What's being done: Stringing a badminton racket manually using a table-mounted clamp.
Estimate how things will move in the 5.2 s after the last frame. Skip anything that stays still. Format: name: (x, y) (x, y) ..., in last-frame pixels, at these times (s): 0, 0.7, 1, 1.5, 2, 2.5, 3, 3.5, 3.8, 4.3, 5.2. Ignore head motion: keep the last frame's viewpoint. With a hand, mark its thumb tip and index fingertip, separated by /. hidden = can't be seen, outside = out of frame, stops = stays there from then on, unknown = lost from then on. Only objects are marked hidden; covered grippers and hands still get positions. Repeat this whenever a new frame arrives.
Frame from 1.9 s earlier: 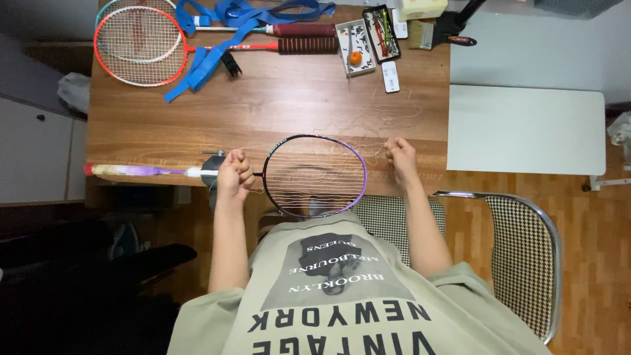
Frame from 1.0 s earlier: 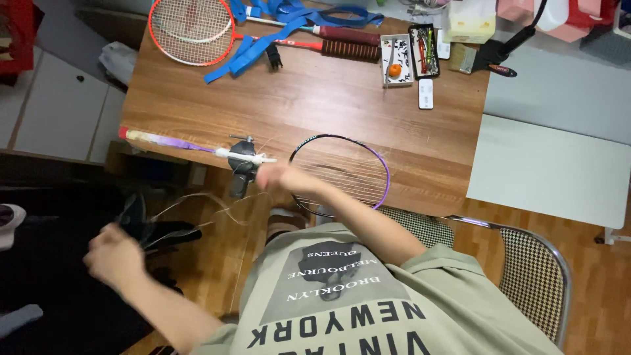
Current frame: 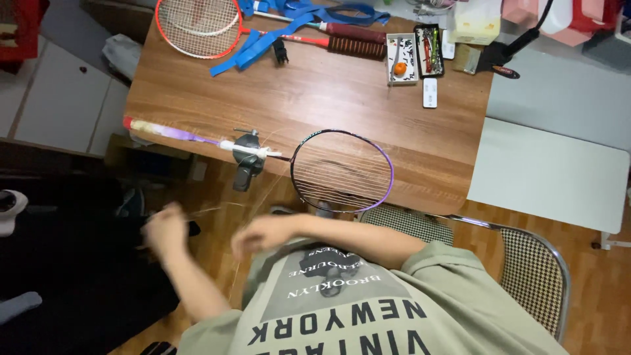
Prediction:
thin pale racket string: (217, 207) (206, 194) (276, 179) (281, 170) (257, 178) (238, 154) (231, 160) (239, 184) (276, 162) (250, 187) (304, 195)
left hand: (172, 206)/(170, 219) (117, 224)/(120, 217) (269, 174)/(277, 185) (281, 172)/(282, 167) (254, 181)/(249, 174) (212, 162)/(209, 168) (227, 150)/(245, 167) (259, 152)/(263, 155) (268, 159)/(272, 163) (256, 158)/(263, 167) (264, 230)/(268, 223)
right hand: (244, 253)/(239, 258) (296, 146)/(292, 151) (280, 183)/(277, 187) (282, 184)/(278, 183) (260, 188)/(259, 184) (281, 142)/(274, 145) (221, 170)/(200, 156) (237, 210)/(232, 205) (286, 157)/(278, 139) (227, 232)/(226, 241) (399, 155)/(401, 153)

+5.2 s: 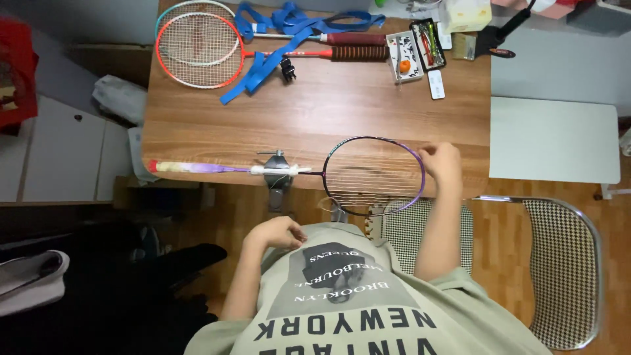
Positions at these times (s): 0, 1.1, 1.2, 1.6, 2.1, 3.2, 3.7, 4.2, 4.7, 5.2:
thin pale racket string: (333, 205) (258, 179) (260, 176) (351, 169) (435, 167) (448, 199) (438, 216) (386, 217) (366, 218) (305, 234)
left hand: (300, 246)/(301, 239) (230, 185)/(240, 190) (237, 182)/(248, 187) (264, 186)/(260, 182) (425, 184)/(431, 181) (420, 163)/(432, 166) (431, 262)/(427, 270) (372, 229)/(370, 240) (358, 219)/(365, 229) (239, 274)/(251, 284)
right hand: (421, 151)/(421, 149) (408, 150)/(413, 150) (407, 149)/(413, 150) (402, 147)/(403, 149) (476, 150)/(472, 173) (491, 239)/(486, 246) (455, 165)/(433, 167) (428, 219)/(437, 225) (347, 282)/(349, 282) (438, 166)/(413, 159)

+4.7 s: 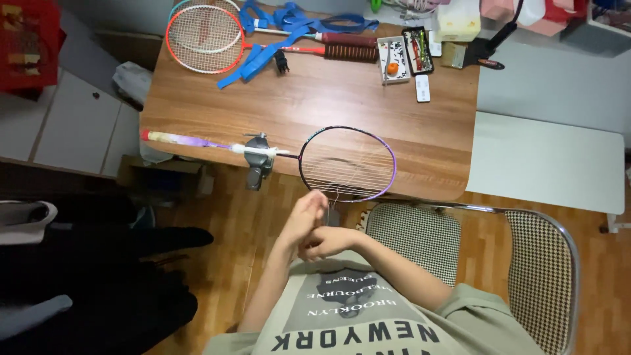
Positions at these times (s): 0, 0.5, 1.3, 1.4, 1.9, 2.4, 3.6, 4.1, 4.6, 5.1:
thin pale racket string: (332, 199) (270, 206) (375, 201) (363, 197) (388, 205) (364, 216) (352, 209) (368, 202) (381, 203) (331, 218)
left hand: (323, 198)/(330, 209) (203, 237)/(213, 248) (342, 195)/(353, 202) (365, 189)/(379, 197) (376, 236)/(380, 245) (339, 217)/(329, 220) (314, 247)/(321, 254) (350, 210)/(355, 213) (381, 216)/(387, 223) (305, 259)/(310, 262)
right hand: (308, 259)/(311, 261) (406, 154)/(384, 148) (449, 198)/(450, 204) (391, 235)/(390, 241) (407, 146)/(391, 147) (400, 183)/(405, 193) (411, 148)/(400, 144) (382, 211)/(383, 217) (373, 230)/(360, 225) (401, 142)/(395, 139)

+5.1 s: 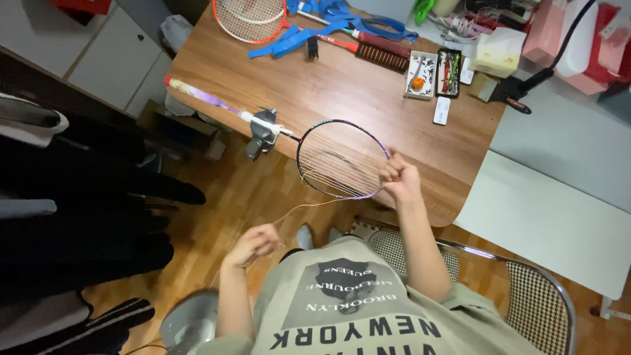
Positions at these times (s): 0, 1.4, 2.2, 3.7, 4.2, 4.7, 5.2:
thin pale racket string: (306, 206) (395, 215) (440, 194) (371, 227) (352, 182) (360, 171) (347, 185)
left hand: (269, 236)/(273, 241) (411, 281)/(413, 288) (409, 165)/(415, 169) (364, 254)/(366, 261) (304, 119)/(305, 115) (312, 122)/(309, 122) (306, 129)/(308, 130)
right hand: (395, 155)/(390, 151) (402, 165)/(384, 166) (520, 215)/(522, 221) (388, 193)/(380, 205) (318, 225)/(318, 222) (349, 193)/(362, 182) (410, 211)/(408, 211)

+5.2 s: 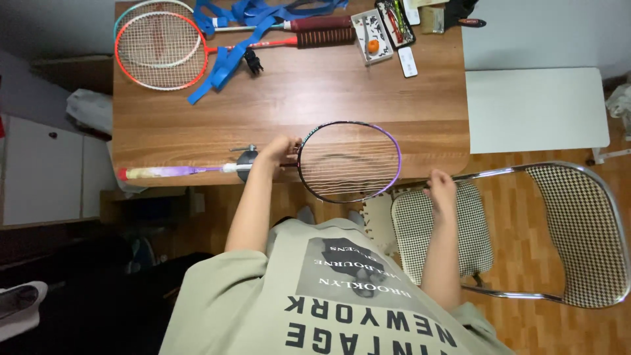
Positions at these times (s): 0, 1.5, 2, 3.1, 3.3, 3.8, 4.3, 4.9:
thin pale racket string: (365, 177) (281, 174) (245, 180) (235, 188) (228, 195) (295, 180) (182, 202) (266, 194)
left hand: (295, 144)/(298, 144) (259, 185)/(266, 194) (238, 175)/(243, 181) (201, 214)/(213, 220) (150, 234)/(160, 235) (279, 204)/(284, 200) (89, 262)/(94, 255) (176, 191)/(185, 194)
right hand: (435, 171)/(431, 171) (290, 149)/(278, 153) (273, 182)/(261, 176) (269, 176)/(259, 171) (314, 138)/(308, 140) (257, 271)/(250, 266) (311, 138)/(300, 139) (269, 236)/(248, 244)

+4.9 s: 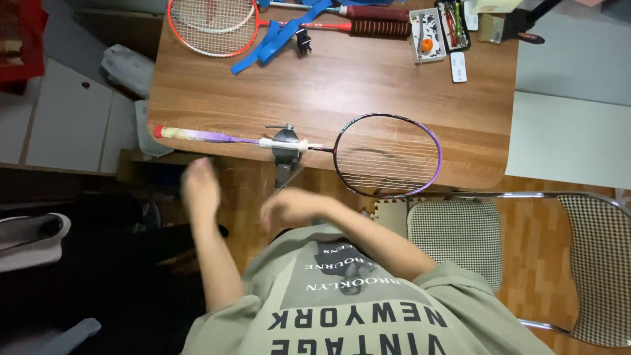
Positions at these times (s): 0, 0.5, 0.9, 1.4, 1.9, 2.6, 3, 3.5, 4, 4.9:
thin pale racket string: (291, 177) (208, 157) (285, 162) (247, 145) (279, 194) (290, 153) (328, 140) (328, 138) (307, 142) (306, 158)
left hand: (202, 161)/(209, 166) (147, 179)/(141, 190) (178, 179)/(180, 182) (187, 157)/(186, 149) (257, 171)/(263, 163) (247, 157)/(253, 160) (329, 146)/(329, 140) (329, 139)/(326, 139) (306, 138)/(311, 141) (291, 164)/(295, 174)
right hand: (288, 220)/(267, 225) (299, 154)/(292, 145) (270, 188)/(268, 193) (311, 141)/(296, 144) (263, 237)/(255, 240) (332, 137)/(324, 144) (331, 137)/(325, 142) (325, 142)/(319, 136) (306, 145)/(301, 136) (335, 140)/(326, 142)

